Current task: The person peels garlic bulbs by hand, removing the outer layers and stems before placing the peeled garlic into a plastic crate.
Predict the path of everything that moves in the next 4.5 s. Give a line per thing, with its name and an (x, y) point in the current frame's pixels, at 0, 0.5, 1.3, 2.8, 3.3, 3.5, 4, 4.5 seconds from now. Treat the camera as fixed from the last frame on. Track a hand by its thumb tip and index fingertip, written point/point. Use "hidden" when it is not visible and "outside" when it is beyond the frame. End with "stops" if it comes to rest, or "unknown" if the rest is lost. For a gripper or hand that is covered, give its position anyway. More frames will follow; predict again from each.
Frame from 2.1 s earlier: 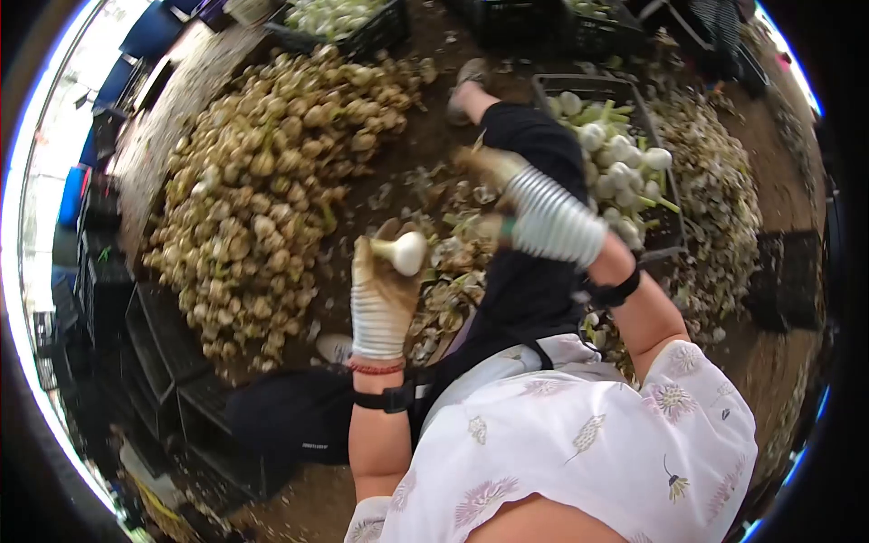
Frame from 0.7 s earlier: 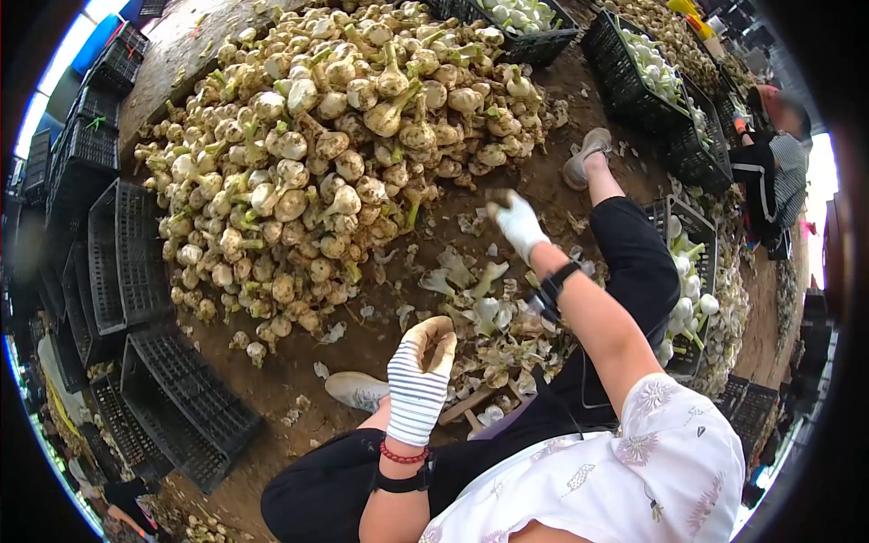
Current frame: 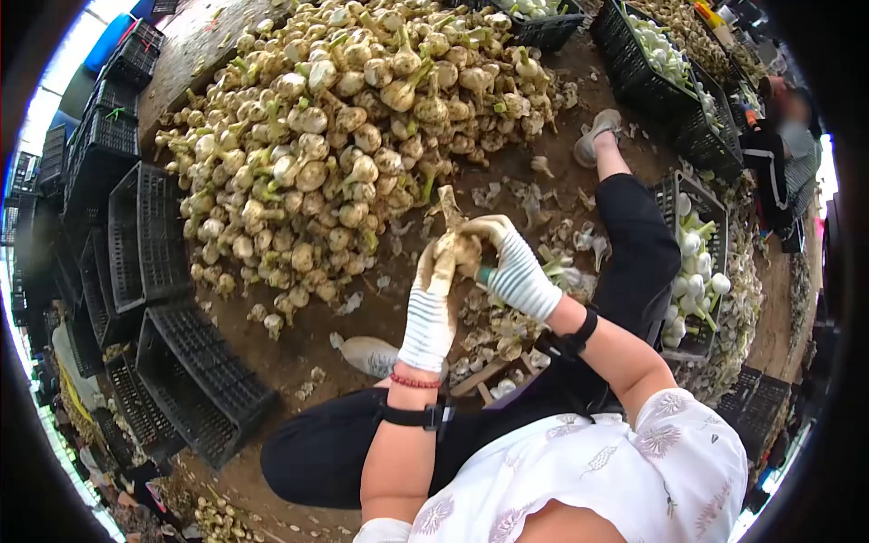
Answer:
garlic bulb: (458, 248) (461, 306) (485, 294) (501, 296) (525, 310) (500, 291) (521, 246) (712, 295)
left hand: (443, 259)/(443, 241) (480, 319)/(445, 296) (474, 313)/(437, 278) (508, 319)/(505, 303) (491, 329)/(491, 308) (455, 312)/(470, 287) (489, 256)/(498, 252) (599, 286)/(591, 272)
right hand: (469, 263)/(467, 225) (467, 279)/(456, 261) (503, 287)/(494, 275) (523, 296)/(524, 281) (551, 284)/(552, 279) (555, 306)/(540, 287) (584, 308)/(583, 264) (729, 285)/(714, 277)

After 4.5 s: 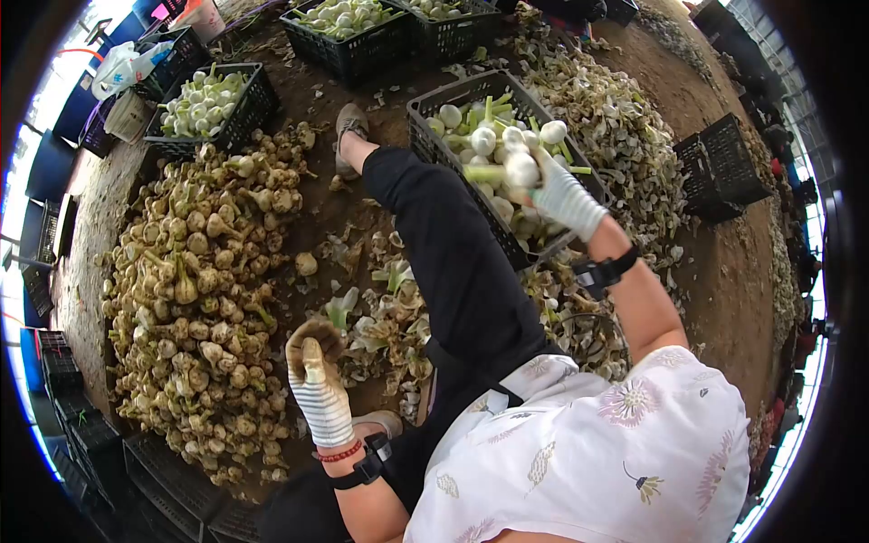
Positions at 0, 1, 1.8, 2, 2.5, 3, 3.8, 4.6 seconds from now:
garlic bulb: (306, 263) (306, 263) (307, 352) (309, 373) (308, 370) (314, 374) (349, 362) (312, 343)
left hand: (310, 343)/(314, 327) (280, 345)/(282, 338) (309, 367)/(259, 368) (307, 393)/(280, 389) (328, 396)/(277, 397) (275, 412)/(277, 390) (336, 392)/(331, 383) (326, 386)/(306, 375)
right hand: (524, 145)/(506, 153) (308, 240)/(298, 232) (284, 353)/(292, 337) (275, 286)/(269, 291) (275, 375)/(281, 364) (309, 375)/(306, 370) (370, 292)/(365, 287) (320, 346)/(315, 333)

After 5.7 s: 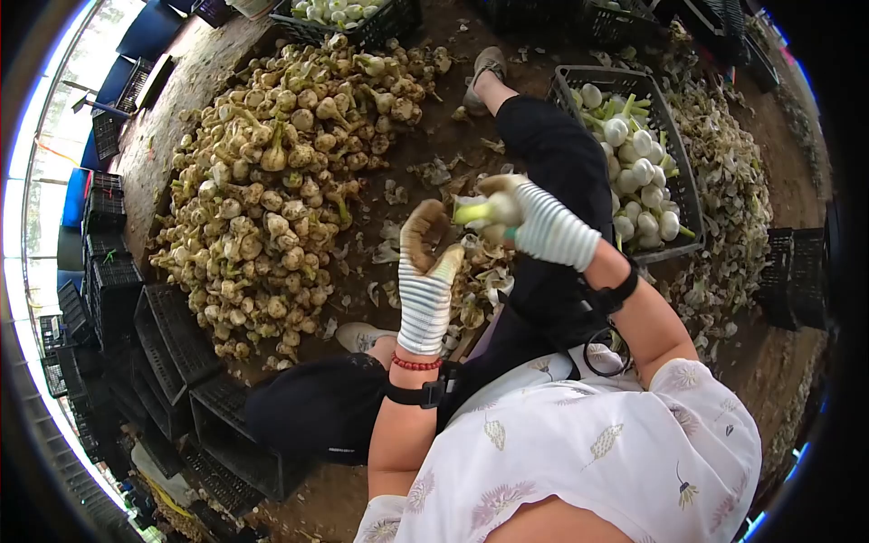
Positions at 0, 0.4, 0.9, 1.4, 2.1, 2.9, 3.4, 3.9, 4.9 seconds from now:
garlic bulb: (500, 209) (451, 214) (629, 138) hidden hidden hidden hidden hidden hidden
garlic bulb: hidden hidden hidden (402, 89) (374, 255) (386, 272) (397, 284) (376, 273) (396, 250)
left hand: (469, 250)/(440, 206) (451, 249)/(425, 218) (466, 276)/(426, 232) (401, 246)/(392, 239) (395, 269)/(350, 249) (353, 274)/(355, 250) (352, 285)/(361, 276) (374, 285)/(362, 275) (411, 280)/(403, 266)
right hand: (479, 216)/(477, 190) (453, 185)/(440, 201) (624, 126)/(587, 123) (394, 120)/(404, 97) (382, 232)/(378, 225) (418, 266)/(412, 265) (447, 290)/(428, 276) (397, 262)/(395, 245) (420, 246)/(421, 232)

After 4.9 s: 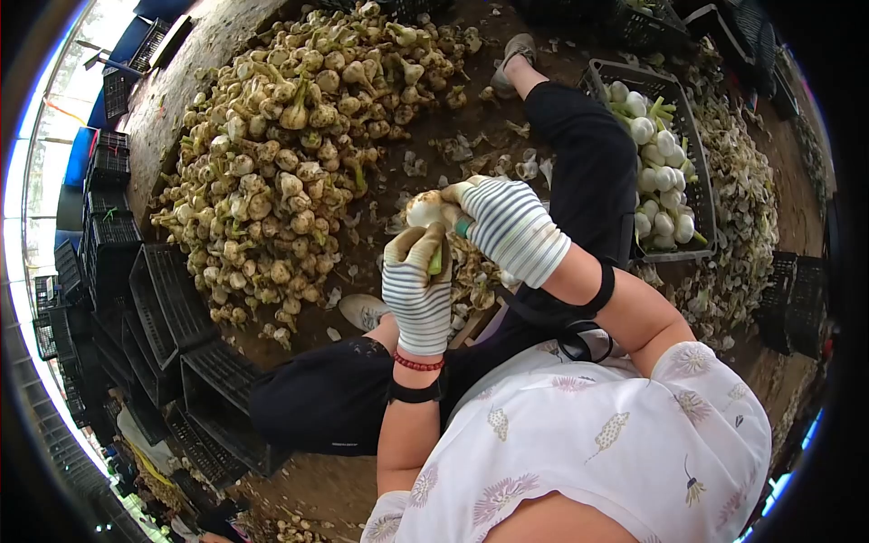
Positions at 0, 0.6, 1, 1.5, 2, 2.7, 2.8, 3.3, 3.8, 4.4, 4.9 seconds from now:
garlic bulb: (428, 213) (467, 209) (519, 200) hidden hidden hidden hidden hidden hidden hidden hidden
garlic bulb: (456, 98) (456, 98) (456, 98) (456, 98) (415, 177) (405, 227) (406, 228) (418, 230) (414, 231) (421, 220) (443, 207)
left hand: (441, 245)/(436, 229) (450, 242)/(451, 240) (497, 228)/(490, 197) (422, 209)/(410, 196) (412, 203)/(391, 190) (432, 246)/(383, 225) (432, 248)/(384, 227) (380, 225)/(397, 218) (389, 237)/(389, 235) (424, 239)/(416, 232) (427, 233)/(417, 221)
right hand: (453, 211)/(454, 198) (500, 209)/(482, 190) (520, 211)/(506, 167) (464, 95)/(465, 79) (427, 151)/(421, 154) (410, 199)/(405, 198) (414, 203)/(407, 200) (449, 236)/(435, 229) (491, 199)/(485, 182) (446, 216)/(446, 204) (485, 208)/(467, 176)

